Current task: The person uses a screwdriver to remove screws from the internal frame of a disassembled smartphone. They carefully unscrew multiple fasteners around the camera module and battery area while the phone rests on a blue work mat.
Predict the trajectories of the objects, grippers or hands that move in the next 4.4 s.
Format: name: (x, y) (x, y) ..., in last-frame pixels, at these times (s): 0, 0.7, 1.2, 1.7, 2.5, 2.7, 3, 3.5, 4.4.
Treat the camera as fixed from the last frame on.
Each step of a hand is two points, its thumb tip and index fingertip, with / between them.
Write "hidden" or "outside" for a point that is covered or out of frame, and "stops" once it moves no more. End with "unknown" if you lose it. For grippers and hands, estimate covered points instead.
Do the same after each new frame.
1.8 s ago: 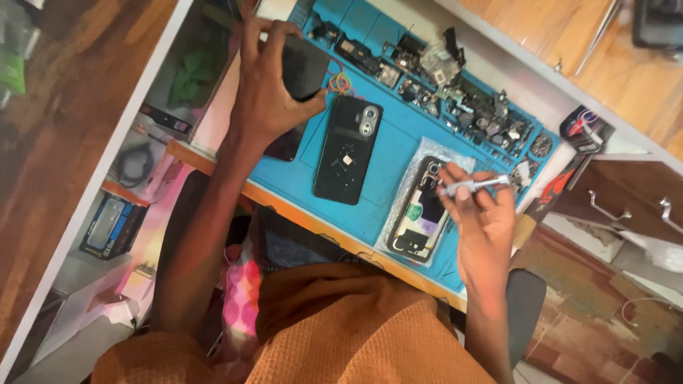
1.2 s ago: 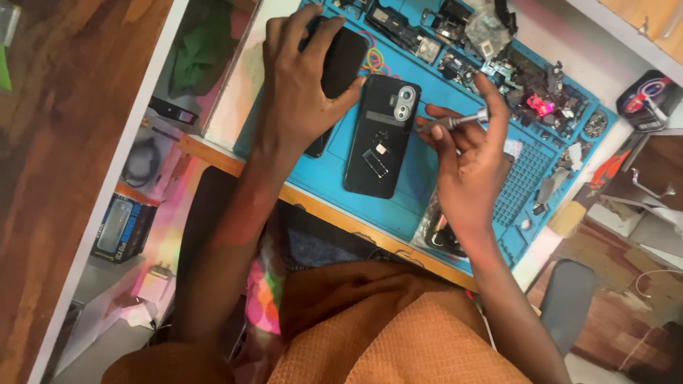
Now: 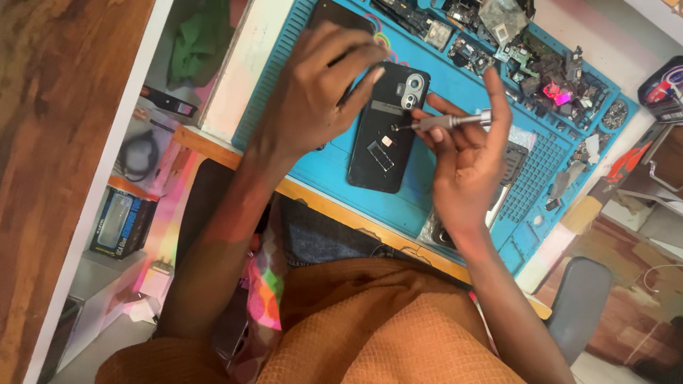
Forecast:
silver precision screwdriver: (450, 123) (471, 121) (471, 122) (482, 122) (480, 125) (480, 126) (514, 129) (557, 178) (556, 183)
left hand: (379, 74)/(383, 55) (417, 145)/(413, 111) (414, 138)/(410, 119) (402, 134)/(411, 117) (406, 138)/(412, 117) (403, 139)/(412, 124) (396, 137)/(408, 130) (424, 166)/(423, 158) (432, 201)/(435, 191)
right hand: (437, 127)/(492, 83) (462, 124)/(522, 83) (465, 123)/(523, 84) (476, 123)/(539, 89) unknown

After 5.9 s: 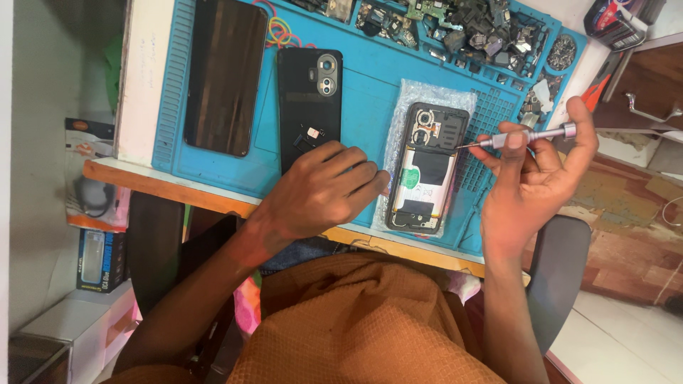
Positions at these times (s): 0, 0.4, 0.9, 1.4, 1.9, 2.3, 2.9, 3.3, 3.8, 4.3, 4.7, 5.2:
silver precision screwdriver: (520, 139) (516, 142) (490, 152) (497, 151) (497, 152) (495, 151) (494, 152) (500, 160) (483, 158) (471, 168) (462, 177) (457, 191)
opened smartphone with exposed battery: (428, 169) (428, 169) (428, 169) (428, 169) (428, 169) (428, 169) (428, 169) (429, 169) (418, 160) stops
bubble wrap sleeve: (427, 160) (427, 160) (427, 160) (427, 160) (427, 160) (427, 160) (427, 160) (428, 159) (415, 150) stops
left hand: (379, 187)/(380, 175) (378, 184)/(381, 174) (375, 186)/(381, 175) (379, 191)/(381, 183) (375, 193)/(381, 185) (372, 192)/(382, 186) (369, 193)/(380, 187) (373, 204)/(387, 193) (364, 194)/(382, 189) (383, 192)/(391, 182) (383, 196)/(390, 181) (379, 194)/(389, 188)
right hand: (517, 132)/(573, 110) (505, 141)/(561, 118) (495, 154)/(512, 133) (501, 156)/(523, 132) (484, 158)/(525, 132) (492, 154)/(514, 135) (477, 155)/(517, 130) (502, 159)/(514, 115) (480, 162)/(510, 115) (463, 174)/(527, 134) (451, 184)/(522, 148) (440, 198)/(510, 168)

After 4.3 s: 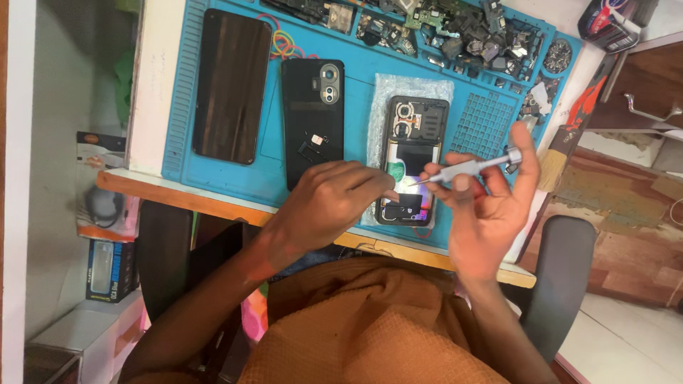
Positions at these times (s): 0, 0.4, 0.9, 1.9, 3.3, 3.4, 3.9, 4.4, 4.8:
silver precision screwdriver: (466, 170) (459, 178) (454, 192) (457, 191) (488, 91) (488, 91) (489, 94) (454, 108) (455, 107)
left hand: (383, 195)/(391, 185) (384, 199)/(389, 185) (380, 197)/(389, 191) (384, 197)/(388, 187) (376, 192)/(390, 172) stops
right hand: (459, 175)/(518, 135) (448, 185)/(514, 149) (438, 199)/(503, 168) (442, 198)/(507, 167) (467, 99)/(538, 56) (467, 100)/(537, 57) (467, 104)/(547, 51) (449, 112)/(474, 79) (454, 108)/(472, 73)

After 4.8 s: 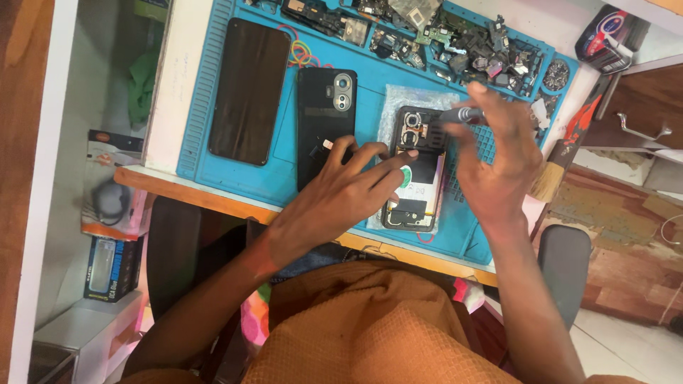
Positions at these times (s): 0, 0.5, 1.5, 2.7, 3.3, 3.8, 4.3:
silver precision screwdriver: (459, 114) (453, 112) (460, 108) (446, 161) (494, 114) (480, 115) (470, 118)
left hand: (381, 191)/(392, 177) (378, 190)/(390, 177) (389, 187)/(390, 184) (377, 173)/(382, 171) (381, 178)/(382, 176) stops
right hand: (457, 116)/(476, 83) (463, 119)/(467, 85) (465, 110)/(483, 71) (427, 168)/(491, 124) (477, 119)/(545, 82) (461, 122)/(514, 80) (465, 126)/(495, 84)

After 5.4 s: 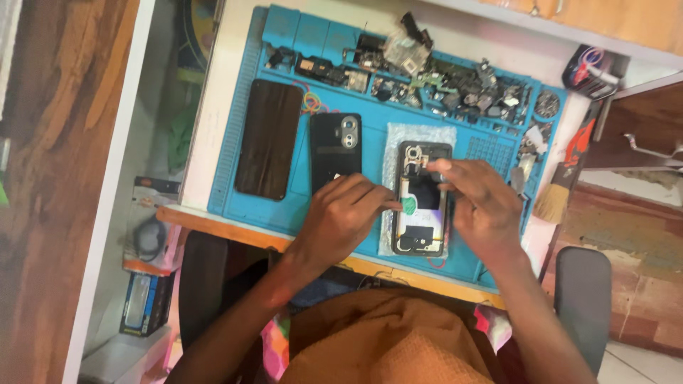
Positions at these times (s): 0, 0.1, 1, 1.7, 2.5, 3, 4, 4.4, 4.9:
silver precision screwdriver: (438, 177) (443, 176) (443, 178) (451, 170) (457, 178) (455, 178) (454, 128) (452, 128) (426, 140)
left hand: (382, 204)/(390, 203) (380, 201)/(390, 201) (391, 181)/(386, 175) (388, 183)/(390, 178) (397, 197)/(400, 192) (398, 197)/(397, 188) (393, 187)/(396, 164) (394, 188)/(396, 163) (392, 187)/(392, 169)
right hand: (461, 182)/(443, 162) (460, 179)/(443, 161) (439, 182)/(449, 159) (447, 178)/(460, 150) (448, 185)/(500, 141) (447, 188)/(496, 141) (439, 134)/(484, 92) (436, 135)/(481, 91) (425, 148)/(436, 112)

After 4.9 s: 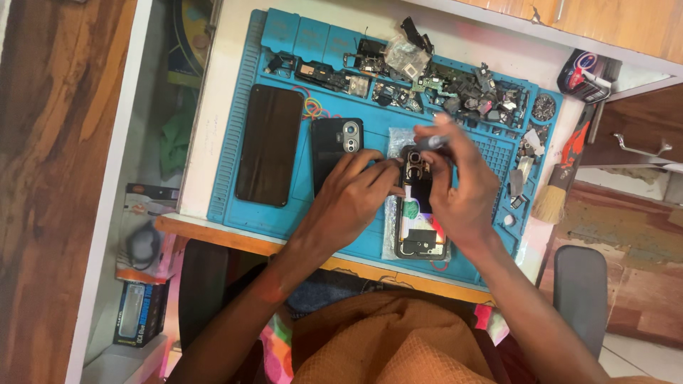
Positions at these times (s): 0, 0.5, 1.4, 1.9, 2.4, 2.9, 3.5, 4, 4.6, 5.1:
silver precision screwdriver: (430, 143) (424, 141) (420, 143) (413, 150) (443, 136) (450, 162) (452, 160) (454, 144) (451, 144) (424, 156)
left hand: (395, 190)/(395, 171) (397, 190)/(395, 171) (397, 185)/(383, 184) (398, 184)/(384, 181) (400, 184)/(393, 180) (392, 182)/(393, 179) (392, 183)/(391, 180) (396, 192)/(388, 183) (395, 195)/(396, 177) (397, 198)/(393, 181)
right hand: (429, 150)/(442, 115) (437, 150)/(426, 118) (443, 153)/(417, 122) (432, 149)/(410, 135) (434, 145)/(464, 101) (441, 171)/(494, 125) (446, 171)/(495, 125) (445, 150)/(489, 107) (441, 152)/(483, 107) (440, 161)/(428, 133)

